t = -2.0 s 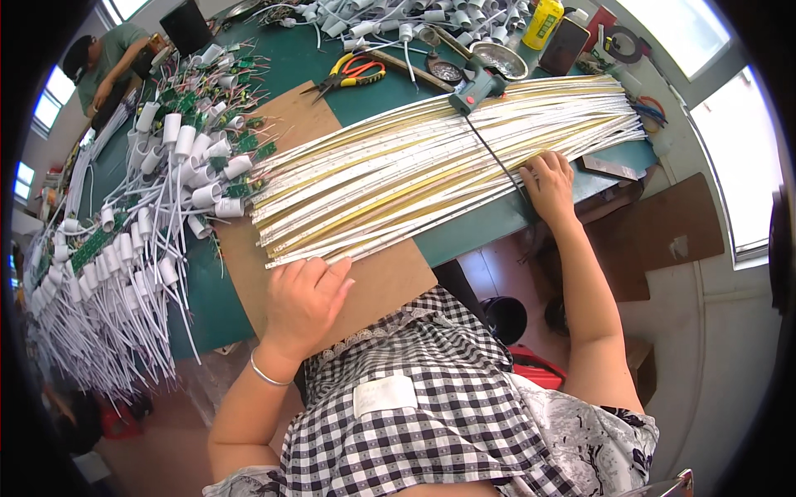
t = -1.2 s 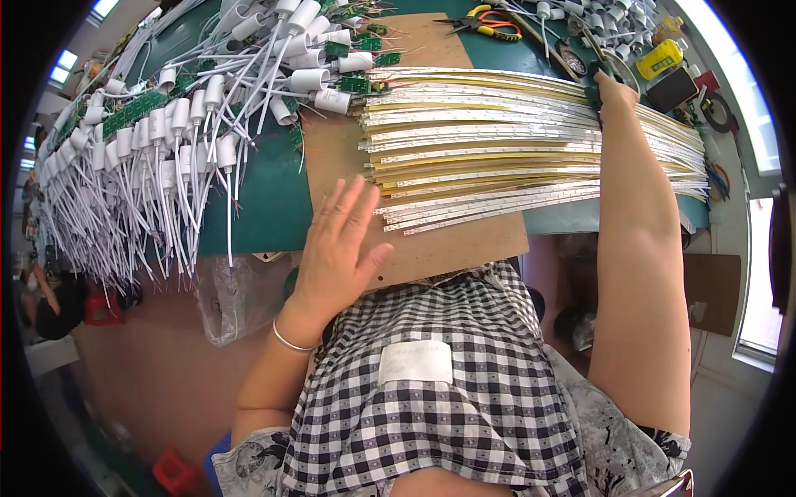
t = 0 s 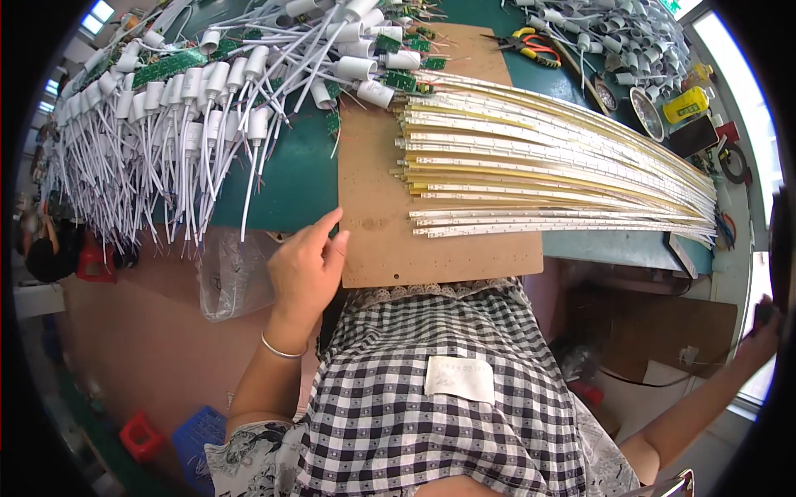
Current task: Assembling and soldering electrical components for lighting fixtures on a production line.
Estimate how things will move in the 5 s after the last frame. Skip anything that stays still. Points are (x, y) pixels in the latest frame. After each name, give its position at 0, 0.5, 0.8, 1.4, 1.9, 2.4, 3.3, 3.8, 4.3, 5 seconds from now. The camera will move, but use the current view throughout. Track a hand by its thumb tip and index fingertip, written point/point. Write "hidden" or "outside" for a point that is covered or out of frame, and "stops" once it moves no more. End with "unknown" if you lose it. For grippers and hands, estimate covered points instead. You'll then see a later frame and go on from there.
green soldering gun: (766, 311) (605, 254) (599, 251) (579, 261) (599, 285) (607, 283) (617, 286) (645, 275) (635, 273) (615, 289)
brown fiberboard sheet: (438, 164) (438, 164) (438, 164) (440, 151) (465, 162) (462, 172) (470, 176) (473, 166) stops
left hand: (342, 240)/(334, 213) (341, 162)/(328, 134) (340, 164)/(329, 136) (349, 252)/(359, 254) (382, 273)/(383, 260) (384, 254)/(388, 246) (403, 271)/(401, 268) (451, 299)/(471, 238) (396, 276)/(383, 266) (404, 293)/(399, 295)

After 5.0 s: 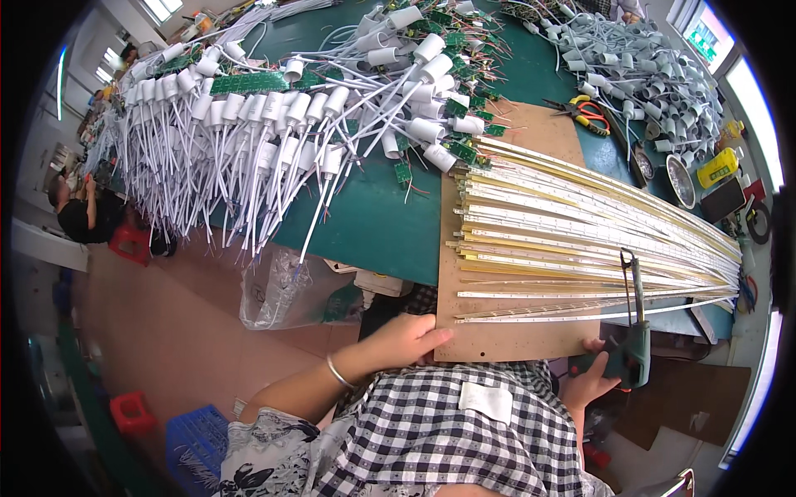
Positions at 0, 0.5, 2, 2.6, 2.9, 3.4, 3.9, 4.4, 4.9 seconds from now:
green soldering gun: (636, 352) (667, 362) (584, 304) (571, 302) (571, 300) (588, 331) (583, 325) (600, 304) (574, 296)
white end cap with cable and circuit board: (391, 144) hidden (389, 307) (358, 298) (403, 293) (398, 300) (403, 297) (399, 295) (396, 299)
left hand: (443, 336)/(437, 337) (403, 188)/(417, 187) (442, 339)/(438, 338) (381, 333)/(384, 322) (451, 327)/(456, 322) (443, 333)/(441, 331) (446, 331)/(444, 329) (452, 327)/(449, 325) (453, 330)/(451, 323)
right hand: (602, 352)/(605, 344) (628, 369)/(636, 351) (547, 335)/(545, 290) (531, 333)/(540, 284) (534, 331)/(543, 284) (545, 357)/(551, 307) (543, 353)/(552, 303) (557, 334)/(569, 281) (538, 328)/(548, 283)

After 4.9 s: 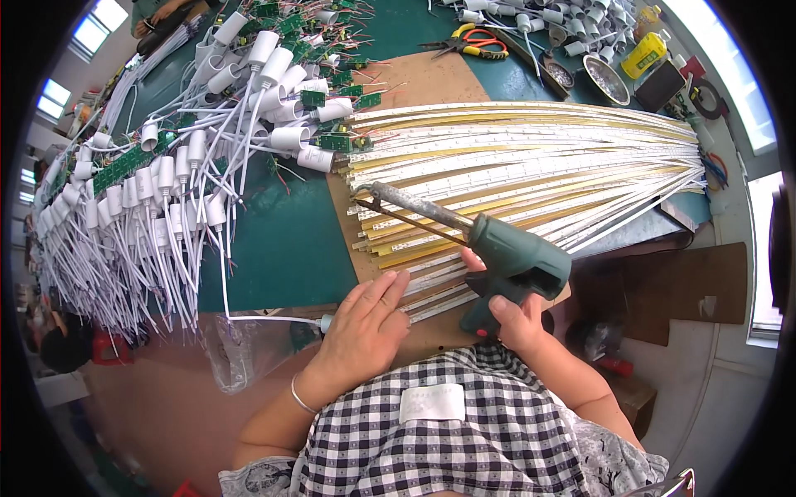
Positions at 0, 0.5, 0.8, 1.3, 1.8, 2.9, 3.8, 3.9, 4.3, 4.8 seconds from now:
green soldering gun: (516, 256) (600, 233) (708, 125) (598, 81) (595, 95) stops
bunch of white and yellow LED strips: (510, 193) (542, 183) (548, 191) (521, 193) (511, 194) (502, 199) (506, 202) (507, 201) (509, 197) (509, 194)
white end cap with cable and circuit board: (327, 323) (328, 319) (329, 320) (318, 327) (308, 322) (309, 322) (328, 314) (330, 313) (339, 310) (348, 314)
left hand: (402, 328)/(396, 322) (405, 326)/(396, 323) (406, 327)/(395, 327) (303, 346)/(314, 347) (367, 336)/(385, 320) (380, 318)/(373, 306) (407, 313)/(406, 304) (403, 312)/(404, 305) (415, 313)/(429, 286) (420, 326)/(435, 294)
right hand: (488, 301)/(487, 244) (582, 265)/(584, 215) (703, 132)/(688, 126) (612, 78)/(608, 91) (534, 287)/(524, 243) (483, 332)/(479, 270) (487, 351)/(487, 289) (484, 347)/(489, 282) (472, 330)/(484, 268) (503, 283)/(503, 253)

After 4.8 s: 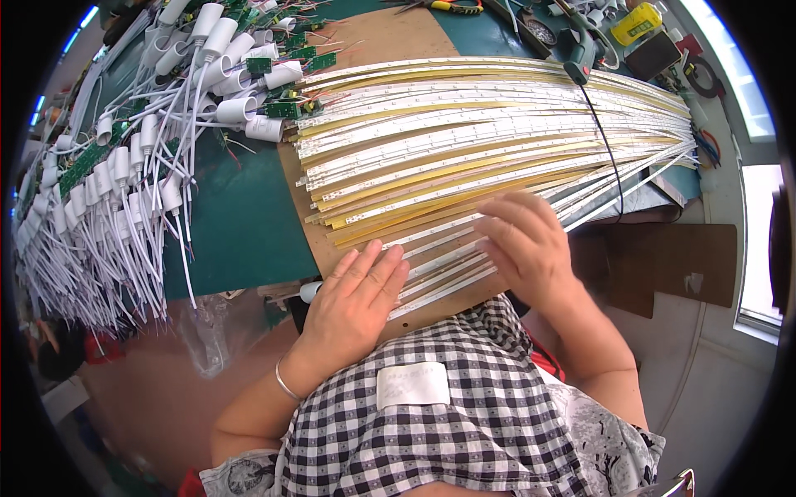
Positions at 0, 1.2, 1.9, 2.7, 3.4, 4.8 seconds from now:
right hand: (476, 254)/(475, 220) (481, 209)/(477, 201) (479, 204)/(476, 197) (471, 228)/(469, 217) (472, 221)/(464, 212) (441, 277)/(448, 209)

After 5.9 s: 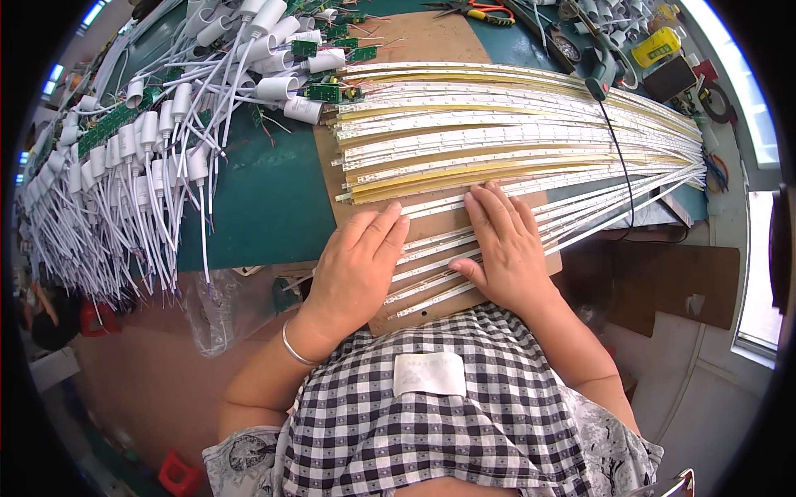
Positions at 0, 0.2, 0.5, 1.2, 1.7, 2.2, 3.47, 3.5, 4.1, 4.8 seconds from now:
left hand: (395, 257)/(405, 223) (394, 271)/(405, 236) (393, 269)/(403, 233) (402, 271)/(420, 233) (402, 269)/(421, 231) (405, 270)/(426, 237) (405, 266)/(428, 243) (405, 266)/(428, 243) (405, 270)/(425, 236) (410, 279)/(430, 245)
right hand: (449, 265)/(474, 197) (455, 285)/(477, 215) (450, 275)/(472, 202) (448, 264)/(467, 195) (483, 228)/(483, 215) (485, 210)/(488, 205) (486, 251)/(483, 230) (488, 248)/(485, 228) (489, 229)/(492, 226) (528, 33)/(528, 28)

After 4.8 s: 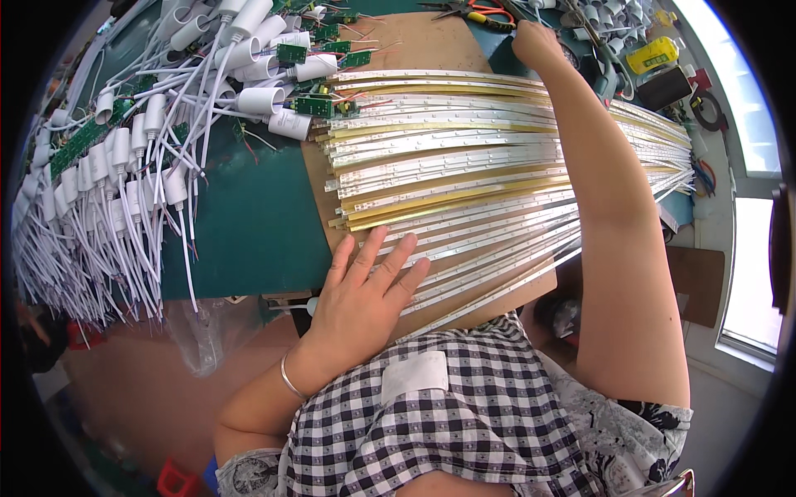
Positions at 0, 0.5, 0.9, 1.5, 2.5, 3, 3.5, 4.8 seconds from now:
long brownish metal bar: (530, 29) (529, 21) (516, 21) (520, 14) (475, 246) (476, 249) (482, 255) (472, 257)
left hand: (402, 297)/(421, 264) (405, 295)/(422, 264) (402, 290)/(418, 258) (402, 296)/(421, 262) (399, 285)/(417, 253) (394, 286)/(430, 267) (394, 287)/(430, 270) (376, 279)/(383, 265)
right hand: (516, 33)/(516, 27) (527, 13)/(528, 10) (493, 22)/(500, 12) (508, 24)/(518, 17) (485, 265)/(481, 231) (487, 268)/(480, 233) (495, 274)/(487, 242) (504, 249)/(503, 239)

